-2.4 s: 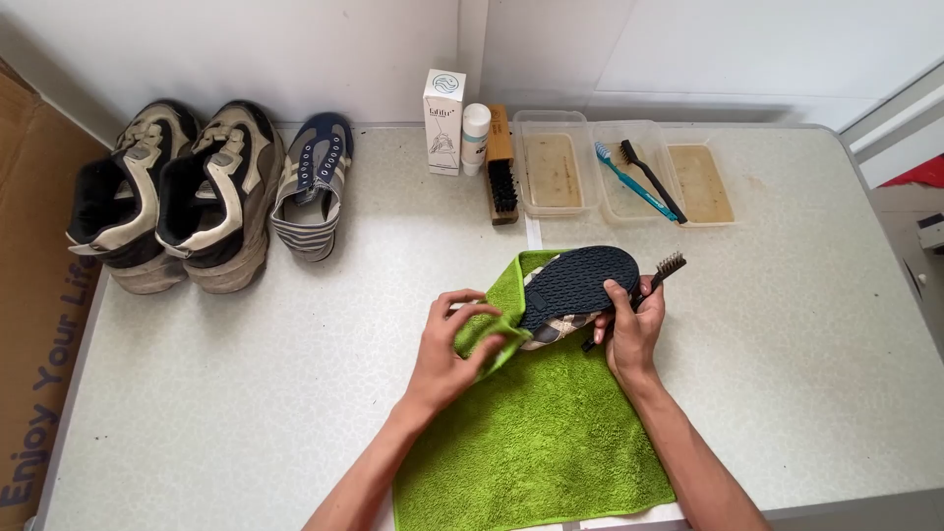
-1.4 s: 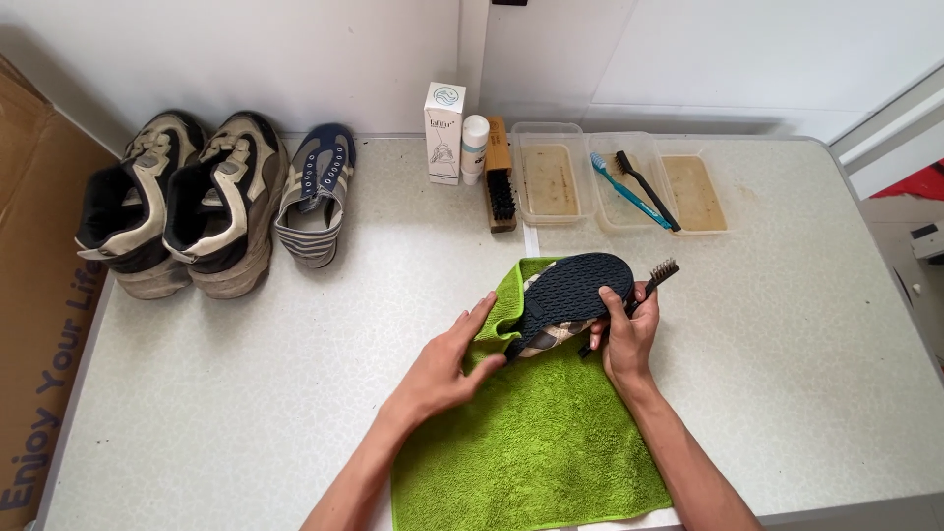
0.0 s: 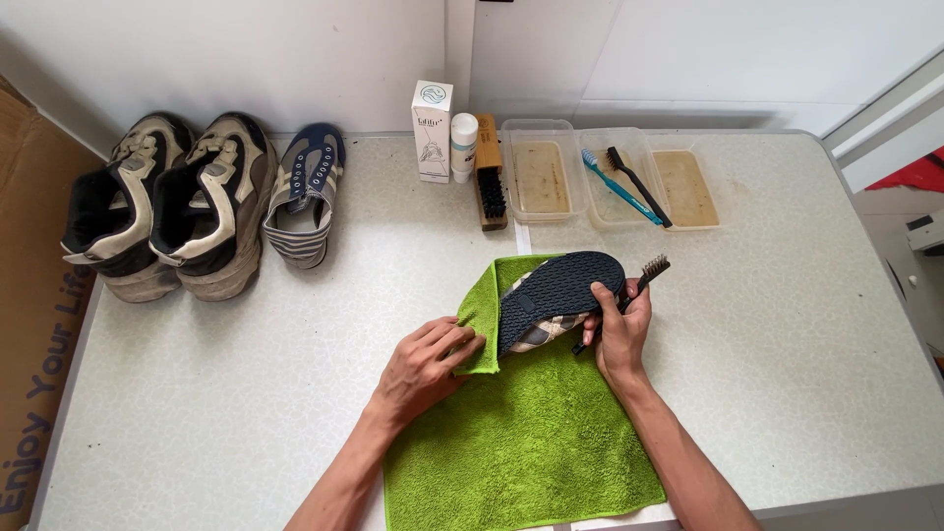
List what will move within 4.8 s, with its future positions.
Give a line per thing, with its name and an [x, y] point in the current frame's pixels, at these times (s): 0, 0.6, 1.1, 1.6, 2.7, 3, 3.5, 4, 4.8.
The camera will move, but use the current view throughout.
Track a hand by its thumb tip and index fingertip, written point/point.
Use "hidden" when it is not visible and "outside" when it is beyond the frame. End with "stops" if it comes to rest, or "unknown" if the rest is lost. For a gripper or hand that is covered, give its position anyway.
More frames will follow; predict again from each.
left hand: [469, 367]/[481, 344] [468, 360]/[483, 361] [468, 337]/[465, 329] [472, 361]/[475, 346] [469, 364]/[473, 329] [462, 355]/[468, 360] [433, 308]/[441, 312] [475, 367]/[484, 357] [461, 347]/[463, 337]

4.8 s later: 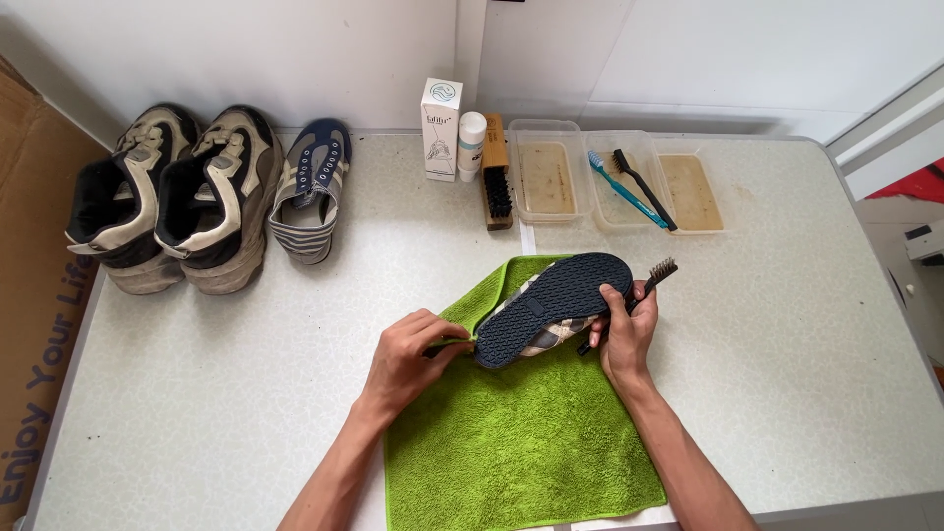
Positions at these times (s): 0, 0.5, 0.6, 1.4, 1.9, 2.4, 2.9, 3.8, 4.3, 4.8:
left hand: [466, 346]/[468, 336] [476, 346]/[471, 337] [472, 349]/[472, 340] [488, 375]/[499, 356] [485, 360]/[493, 346] [395, 283]/[388, 266] [495, 370]/[487, 293] [494, 319]/[510, 305] [455, 304]/[436, 265] [453, 304]/[454, 289]
right hand: [604, 283]/[632, 289] [604, 284]/[632, 290] [604, 284]/[633, 291] [607, 285]/[630, 297] [612, 282]/[636, 290] [617, 286]/[636, 292] [616, 287]/[638, 294] [563, 317]/[585, 311] [561, 311]/[549, 292] [596, 226]/[587, 210]

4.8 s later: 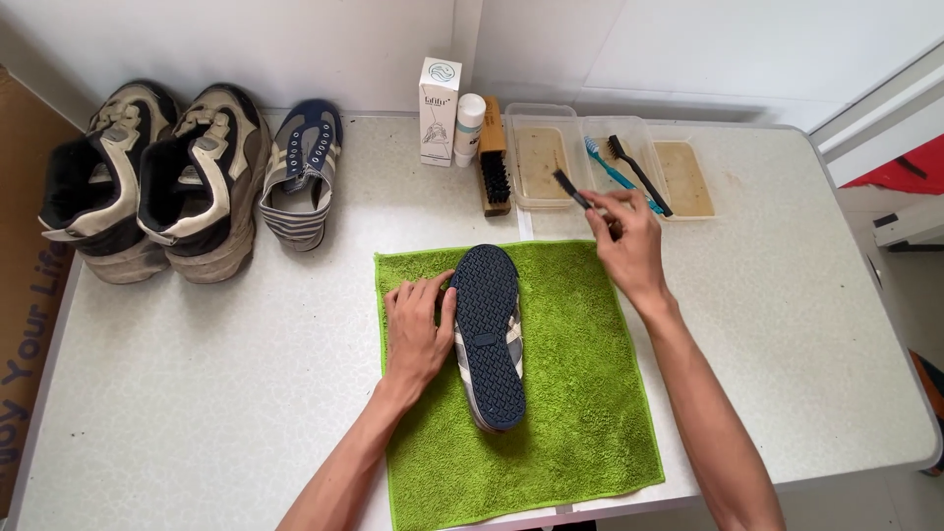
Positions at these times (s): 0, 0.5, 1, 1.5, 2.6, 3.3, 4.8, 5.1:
left hand: [453, 291]/[453, 277] [452, 290]/[453, 276] [470, 302]/[451, 300] [472, 303]/[451, 305] [489, 318]/[465, 307] stops
right hand: [595, 212]/[586, 196] [573, 181]/[560, 179] [550, 259]/[548, 258] [515, 324]/[523, 322] [493, 348]/[524, 357] [494, 344]/[522, 352] [496, 355]/[526, 363] [500, 350]/[527, 356]

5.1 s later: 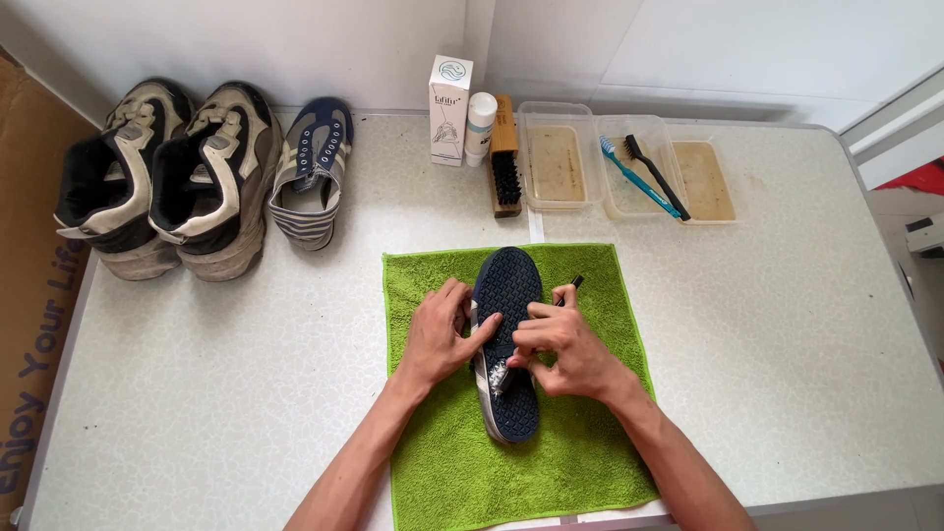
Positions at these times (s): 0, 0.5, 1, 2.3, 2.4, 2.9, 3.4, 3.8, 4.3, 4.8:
right hand: [506, 356]/[534, 363] [501, 362]/[534, 368] [502, 358]/[532, 367] [510, 328]/[530, 344] [508, 335]/[529, 351] [509, 329]/[529, 342] [504, 339]/[526, 352] [509, 335]/[530, 349] [510, 328]/[533, 342] [509, 340]/[535, 351]

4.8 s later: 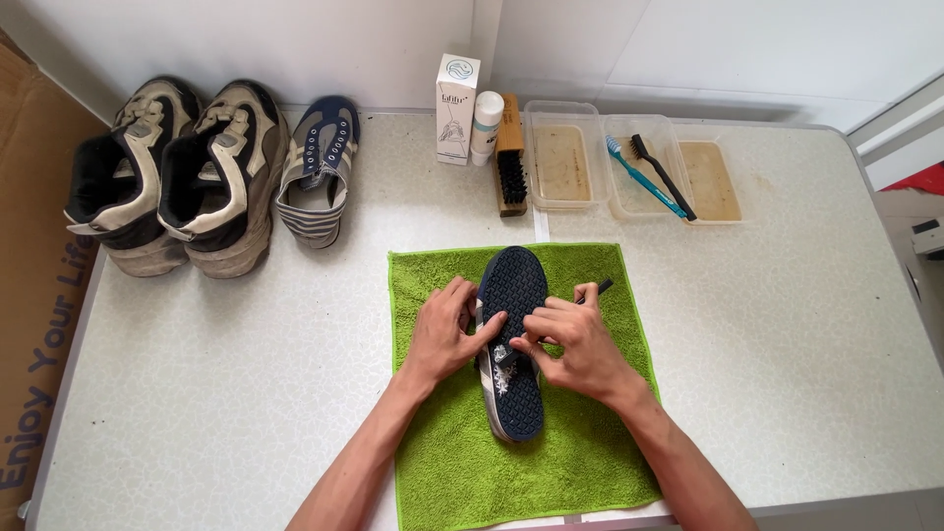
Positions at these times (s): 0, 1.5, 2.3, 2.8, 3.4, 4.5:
right hand: [514, 339]/[540, 350] [506, 364]/[538, 369] [507, 362]/[538, 367] [507, 359]/[539, 367] [501, 371]/[534, 377] [500, 367]/[532, 375]

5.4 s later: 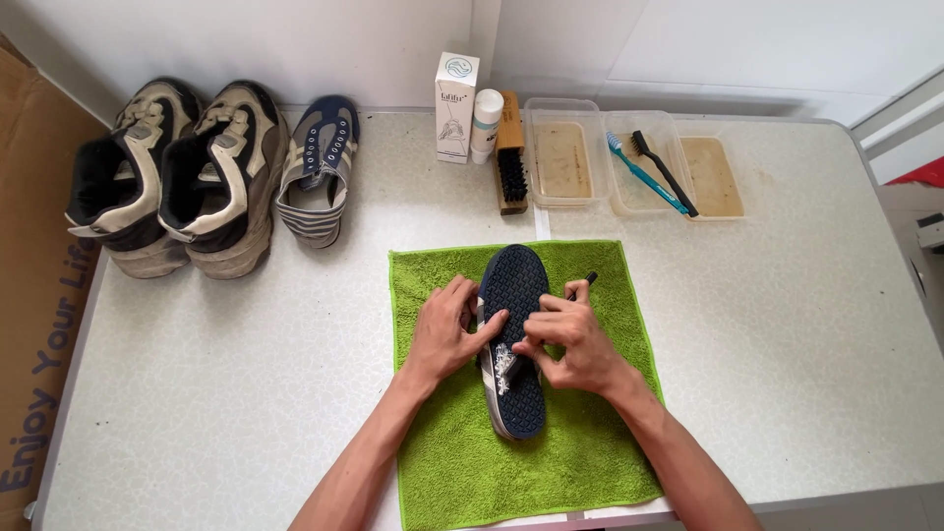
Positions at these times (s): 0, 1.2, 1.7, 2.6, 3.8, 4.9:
left hand: [505, 318]/[481, 309] [510, 319]/[502, 305] [424, 266]/[390, 252] [554, 414]/[537, 327] [590, 305]/[553, 240] [581, 395]/[560, 321]
right hand: [512, 343]/[543, 352] [560, 283]/[591, 278] [556, 291]/[590, 287] [568, 279]/[600, 279] stops

